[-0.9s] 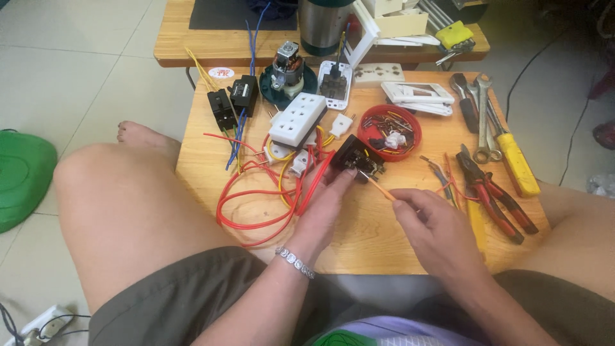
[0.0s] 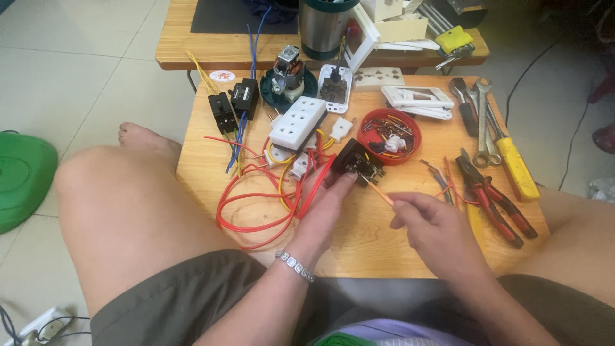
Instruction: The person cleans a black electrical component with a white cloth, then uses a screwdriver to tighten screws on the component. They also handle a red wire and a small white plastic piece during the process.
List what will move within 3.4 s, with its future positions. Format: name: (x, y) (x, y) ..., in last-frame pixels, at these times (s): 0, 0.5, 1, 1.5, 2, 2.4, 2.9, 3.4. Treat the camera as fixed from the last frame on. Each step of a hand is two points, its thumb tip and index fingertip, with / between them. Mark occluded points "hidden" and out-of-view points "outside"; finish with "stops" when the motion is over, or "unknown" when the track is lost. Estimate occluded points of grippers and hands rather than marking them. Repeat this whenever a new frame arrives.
right hand: (401, 209)/(387, 205) (390, 210)/(393, 201) (392, 214)/(388, 208) (389, 215)/(386, 207) (387, 212)/(384, 206) (394, 199)/(376, 208) (396, 203)/(374, 204) (391, 203)/(369, 208)

